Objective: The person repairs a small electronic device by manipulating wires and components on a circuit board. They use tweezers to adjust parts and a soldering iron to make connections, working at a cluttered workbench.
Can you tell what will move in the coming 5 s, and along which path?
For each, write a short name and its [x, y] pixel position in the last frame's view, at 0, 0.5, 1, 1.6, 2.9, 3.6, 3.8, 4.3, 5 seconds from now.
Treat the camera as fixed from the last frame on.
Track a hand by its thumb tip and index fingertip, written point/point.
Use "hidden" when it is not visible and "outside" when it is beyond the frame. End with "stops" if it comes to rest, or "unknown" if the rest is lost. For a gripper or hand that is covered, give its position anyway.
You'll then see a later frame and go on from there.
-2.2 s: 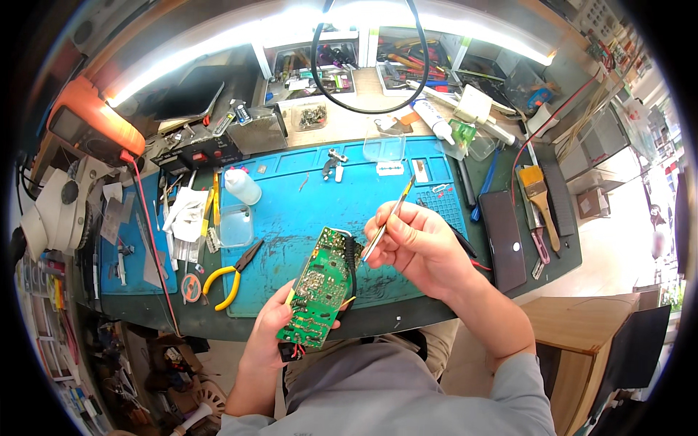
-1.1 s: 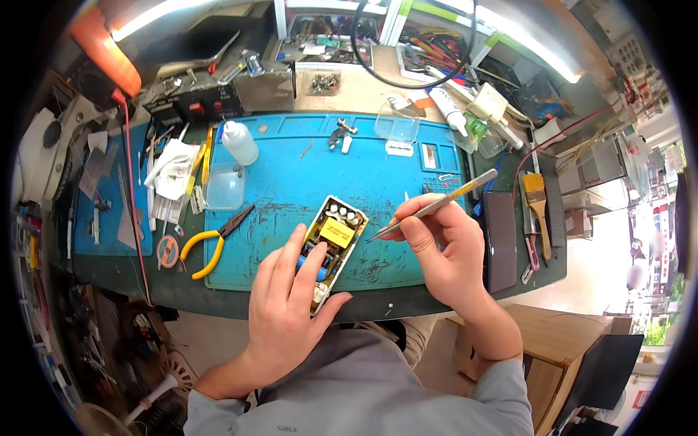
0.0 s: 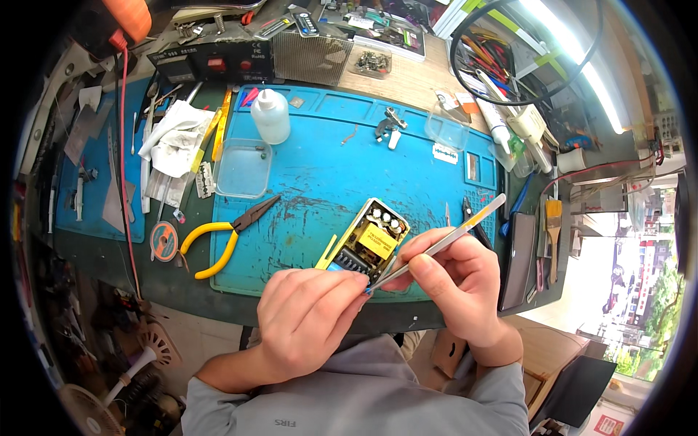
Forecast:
metal tweezers with yellow label: [438, 245] [435, 251] [529, 331] [534, 349] [535, 348] [536, 326] [534, 322] [538, 310] [481, 272]
tiny blue electronic component: [369, 291] [437, 315] [492, 330] [514, 339] [510, 341] [503, 320] [501, 316] [503, 299] [403, 276]
black smartphone: [520, 259] [520, 259] [520, 259] [504, 272] [512, 257] stops
left hand: [360, 295]/[359, 280] [351, 302]/[339, 281] [422, 348]/[447, 317] [501, 240]/[525, 252] [465, 321]/[501, 293] [413, 390]/[400, 369] [324, 371]/[318, 351] [244, 316]/[241, 287] [352, 295]/[354, 265]
right hand: [417, 263]/[403, 255] [397, 277]/[390, 263] [513, 332]/[519, 325] [530, 346]/[529, 342] [531, 347]/[528, 342] [532, 327]/[530, 321] [527, 323]/[526, 315] [534, 309]/[528, 305] [455, 280]/[454, 265]

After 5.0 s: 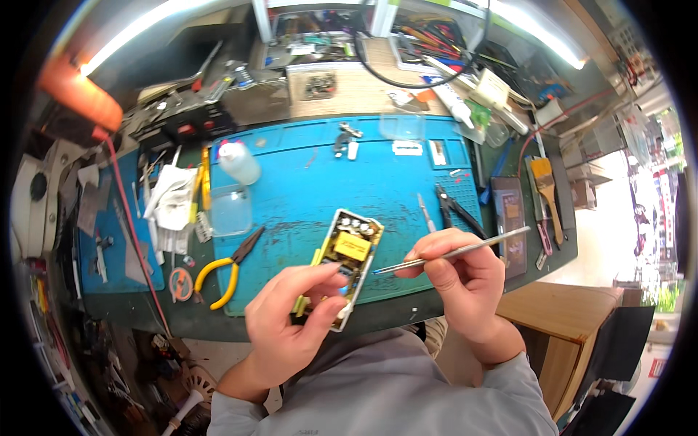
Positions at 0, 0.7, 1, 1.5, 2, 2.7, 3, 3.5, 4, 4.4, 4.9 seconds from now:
metal tweezers with yellow label: [453, 252] [426, 292] [423, 279] [420, 283] [426, 265] [426, 267] [433, 297] [419, 297] [417, 297] [415, 299] [409, 311]
tiny blue electronic component: [376, 271] [326, 267] [325, 260] [322, 264] [319, 259] [326, 253] [358, 272] hidden hidden hidden hidden
left hand: [338, 298]/[332, 270] [312, 267]/[328, 253] [311, 264]/[324, 257] [306, 270]/[316, 263] [306, 271]/[310, 257] [318, 274]/[320, 245] [355, 341]/[296, 268] [363, 340]/[305, 285] [363, 342]/[303, 288] stops
right hand: [428, 265]/[423, 251] [380, 276]/[371, 284] [378, 289]/[366, 262] [378, 287]/[365, 260] [367, 276]/[369, 255] [374, 277]/[370, 246] [389, 292]/[389, 272] [381, 292]/[382, 273] [378, 291]/[380, 273] [379, 292]/[380, 274] [383, 300]/[379, 279]

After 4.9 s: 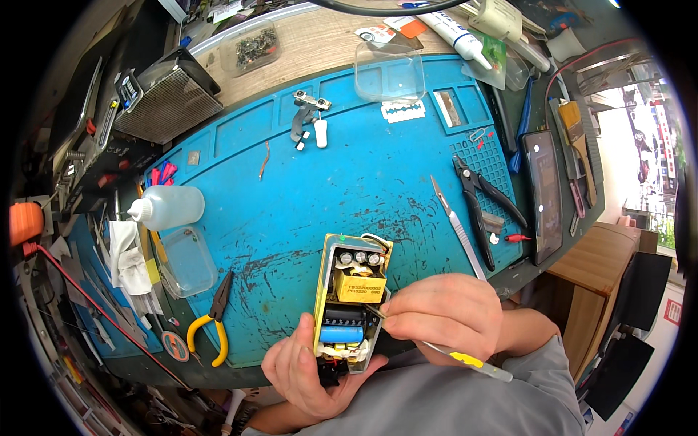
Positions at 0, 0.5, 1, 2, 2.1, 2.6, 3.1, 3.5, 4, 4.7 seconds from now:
metal tweezers with yellow label: [436, 347] [427, 358] [435, 348] [429, 357] [429, 358] [430, 355] [429, 355] [441, 345] [436, 346] [453, 311]
left hand: [381, 359]/[301, 341] [380, 353]/[314, 344] [384, 357]/[312, 343] [383, 354]/[311, 345] [383, 355]/[311, 346] [385, 355]/[313, 353] [385, 354]/[314, 356] [387, 358]/[312, 357] [386, 359]/[312, 354] [380, 383]/[333, 360]
right hand: [402, 331]/[394, 313] [398, 334]/[391, 316] [402, 332]/[395, 315] [402, 342]/[394, 322] [400, 344]/[394, 323] [397, 348]/[394, 325] [396, 350]/[393, 325] [400, 333]/[398, 317] [401, 332]/[397, 314] [448, 311]/[421, 300]

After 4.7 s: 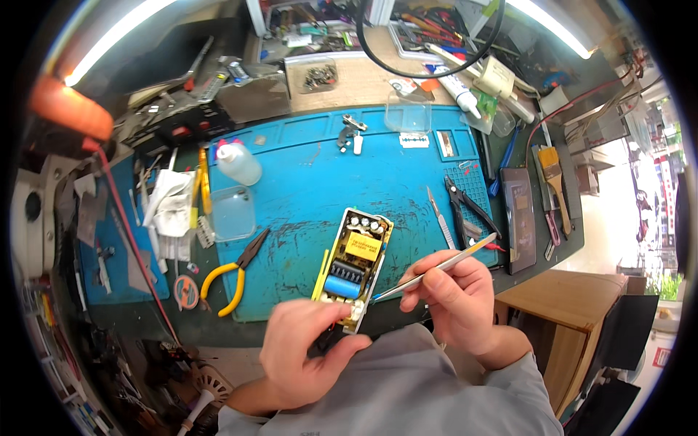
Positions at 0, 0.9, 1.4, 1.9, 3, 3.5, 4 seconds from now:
metal tweezers with yellow label: [436, 269] [439, 224] stops
left hand: [372, 344]/[339, 306] [297, 263]/[301, 253] [279, 226]/[285, 214] [278, 228]/[282, 215] [274, 203]/[277, 182] [264, 204]/[268, 190] [261, 212]/[259, 194]
right hand: [432, 275]/[413, 266] [432, 180]/[437, 149] unknown

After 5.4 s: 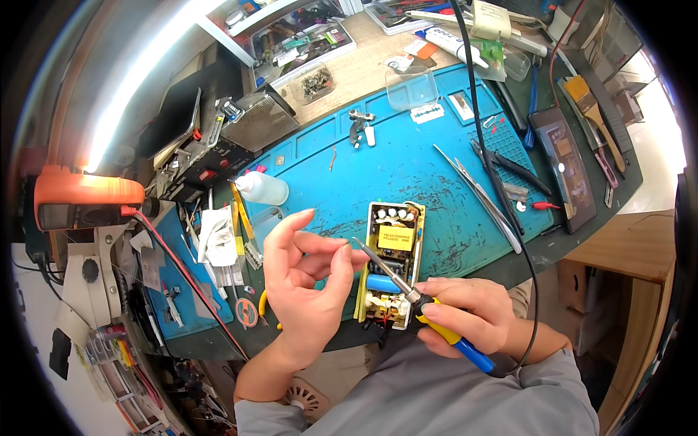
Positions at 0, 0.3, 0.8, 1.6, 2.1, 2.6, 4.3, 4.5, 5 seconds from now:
blue and yellow soldering iron: [438, 323] [434, 326] [433, 326] [447, 312] [542, 287] hidden [431, 331] stops
left hand: [343, 252]/[306, 209] [339, 249]/[296, 205] [345, 254]/[298, 208] [340, 241]/[307, 203] [342, 241]/[319, 205] [352, 233]/[324, 195] [348, 255]/[297, 206] stops
right hand: [418, 320]/[423, 307] [416, 318]/[420, 305] [413, 319]/[421, 303] [427, 325]/[439, 291] [502, 315]/[539, 262] unknown

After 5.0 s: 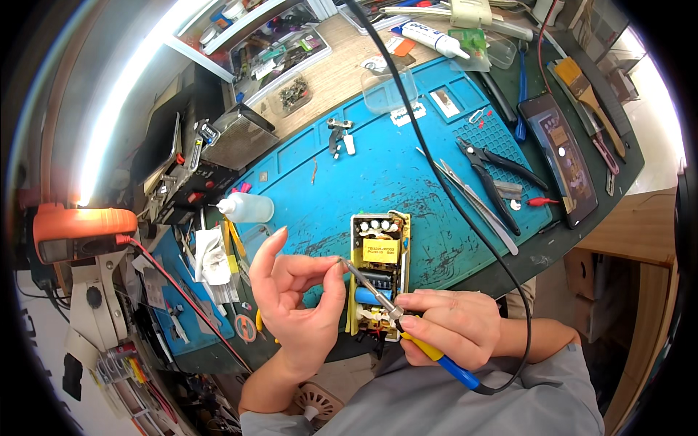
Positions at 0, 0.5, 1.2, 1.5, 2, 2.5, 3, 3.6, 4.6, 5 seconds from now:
tiny blue electronic component: [342, 259] [341, 259] [338, 253] [345, 256] [351, 258] [353, 260] hidden hidden hidden [360, 270]
blue and yellow soldering iron: [426, 342] [429, 342] [434, 337] [451, 313] [460, 300] [465, 300] [478, 295] hidden hidden hidden
left hand: [335, 269]/[278, 226] [335, 268]/[279, 225] [325, 258]/[313, 222] [338, 262]/[306, 222] [344, 266]/[303, 223] [348, 268]/[313, 227] [348, 260]/[336, 249] [346, 256]/[353, 243] [340, 263]/[345, 255] [348, 276]/[353, 263]

